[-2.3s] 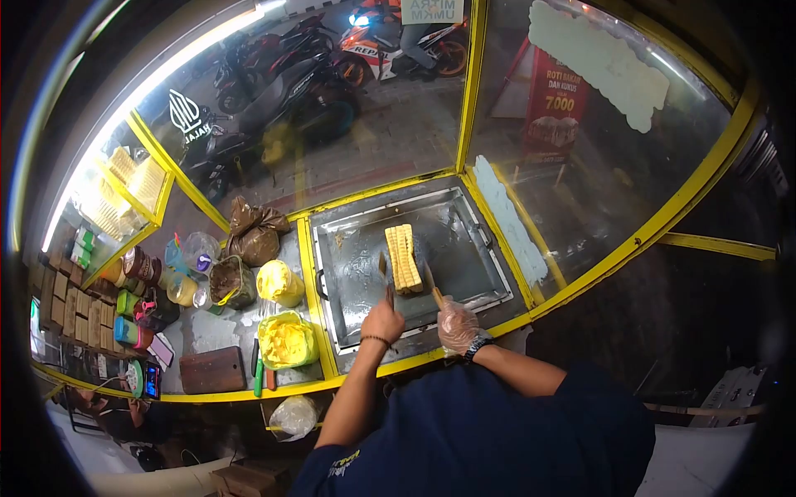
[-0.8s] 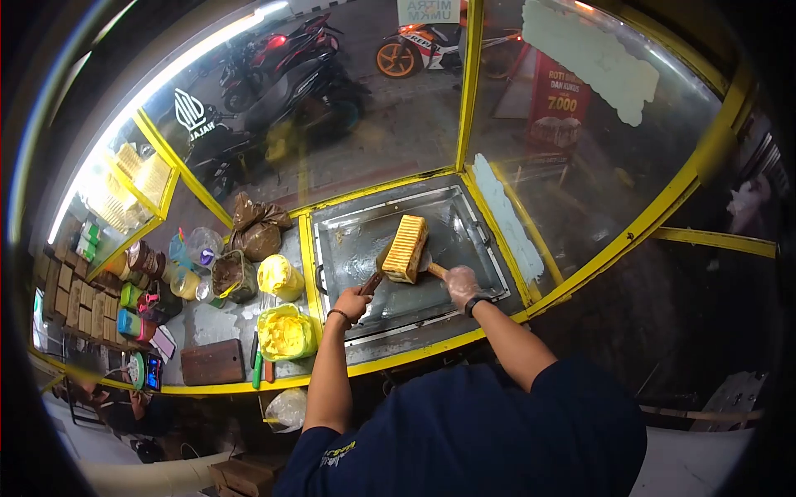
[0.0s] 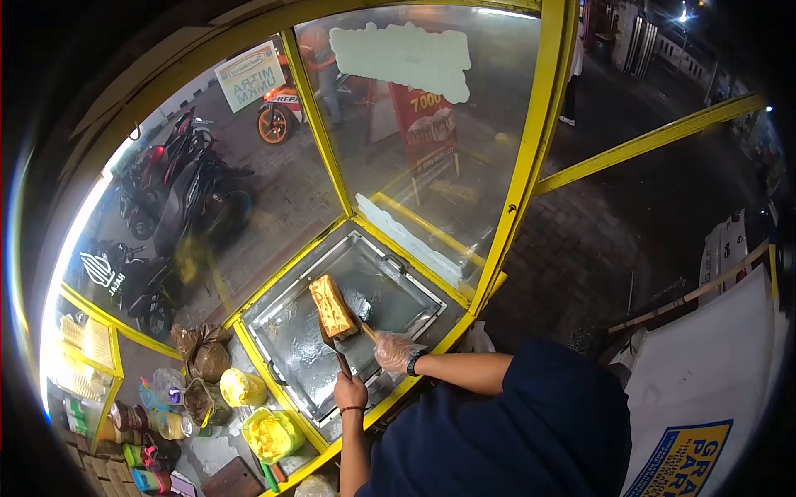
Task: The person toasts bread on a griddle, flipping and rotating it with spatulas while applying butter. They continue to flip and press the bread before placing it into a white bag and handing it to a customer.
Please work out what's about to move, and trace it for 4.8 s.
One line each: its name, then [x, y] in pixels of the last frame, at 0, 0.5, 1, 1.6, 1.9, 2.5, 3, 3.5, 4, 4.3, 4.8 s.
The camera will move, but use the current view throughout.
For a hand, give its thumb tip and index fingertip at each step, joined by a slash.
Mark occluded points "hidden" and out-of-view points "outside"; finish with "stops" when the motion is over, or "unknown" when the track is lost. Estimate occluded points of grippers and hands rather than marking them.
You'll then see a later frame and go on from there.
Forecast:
ridged toasted bread loaf: [332, 307] [333, 309] [332, 307] [362, 293] [355, 292] [331, 312] [349, 306] [351, 266] [309, 322] stops
metal scraper spatula with dark wooden handle: [333, 347] [345, 351] [329, 334] [330, 298] [334, 296] [315, 345] [360, 346] [364, 309] [332, 364] stops
metal spatula with light wooden handle: [361, 323] [359, 324] [364, 313] [389, 297] [378, 301] [360, 314] [381, 322] [379, 284] [342, 332] stops
left hand: [355, 376]/[350, 380] [366, 377]/[352, 365] [334, 348]/[331, 348] [326, 317]/[325, 318] [324, 316]/[324, 311] [339, 367]/[334, 371] [385, 370]/[374, 368] [385, 333]/[377, 329] [362, 381]/[352, 380] [366, 385]/[353, 383] [359, 387]/[344, 385]
right hand: [376, 351]/[381, 343] [377, 353]/[379, 345] [379, 332]/[385, 332] [404, 304]/[408, 307] [388, 314]/[392, 318] [378, 330]/[380, 328] [393, 339]/[398, 336] [387, 303]/[395, 301] [355, 351]/[364, 346] stops

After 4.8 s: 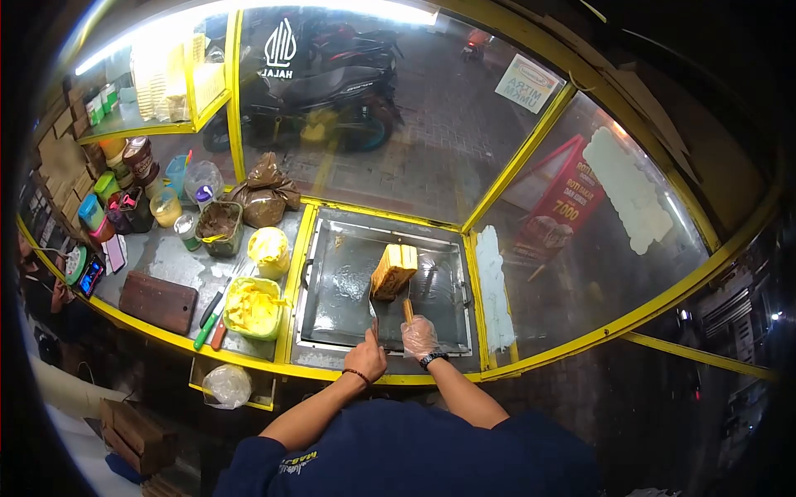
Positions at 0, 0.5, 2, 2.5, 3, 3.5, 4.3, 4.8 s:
ridged toasted bread loaf: [394, 271] [392, 271] [392, 271] [399, 287] [409, 289] [404, 294] [411, 278] [393, 278]
metal scraper spatula with dark wooden handle: [373, 313] [376, 314] [376, 314] [380, 318] [394, 331] [379, 298] [388, 283] [366, 301]
metal spatula with light wooden handle: [408, 302] [404, 306] [400, 307] [409, 321] [461, 286] [435, 293] [419, 302] [407, 305]
left hand: [382, 350]/[369, 337] [386, 352]/[373, 334] [386, 353]/[375, 338] [376, 357]/[369, 340] [391, 352]/[391, 357] [383, 317]/[379, 319] [372, 309]/[374, 296] [378, 336]/[368, 333]
right hand: [403, 324]/[410, 329] [398, 329]/[405, 333] [393, 329]/[401, 334] [420, 340]/[413, 345] [466, 297]/[467, 300] [455, 291]/[457, 292] [415, 322]/[421, 326] [406, 325]/[412, 328]

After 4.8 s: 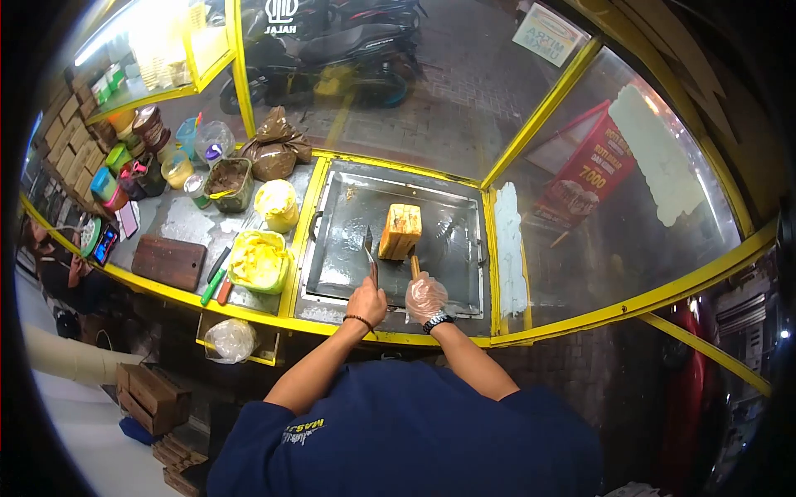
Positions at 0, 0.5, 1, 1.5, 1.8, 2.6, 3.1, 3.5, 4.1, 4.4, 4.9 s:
ridged toasted bread loaf: [400, 231] [455, 245] [440, 194] [397, 230] [395, 224] [395, 226] [398, 219] [414, 227] [373, 230] [373, 236] [404, 266]
metal scraper spatula with dark wooden handle: [371, 253] [438, 279] [427, 228] [385, 273] [382, 267] [379, 269] [382, 265] [389, 269] [378, 274] [349, 264] [378, 262]
metal spatula with light wooden handle: [414, 260] [460, 275] [447, 222] [409, 260] [403, 255] [403, 258] [406, 252] [416, 260] [412, 230] [409, 236] [424, 282]
left hand: [382, 291]/[372, 288] [436, 315]/[428, 302] [432, 262]/[425, 253] [399, 314]/[389, 302] [396, 310]/[384, 296] [391, 318]/[380, 295] [395, 308]/[383, 289] [393, 312]/[386, 296] [378, 295]/[376, 296] [357, 287]/[356, 290] [355, 281]/[356, 280]
right hand: [412, 281]/[419, 284] [452, 295]/[460, 298] [444, 241]/[450, 244] [407, 284]/[417, 285] [398, 276]/[408, 278] [398, 279]/[409, 280] [399, 275]/[411, 276] [405, 281]/[416, 283] [426, 258]/[430, 254] [427, 244]/[433, 246] [446, 291]/[446, 299]

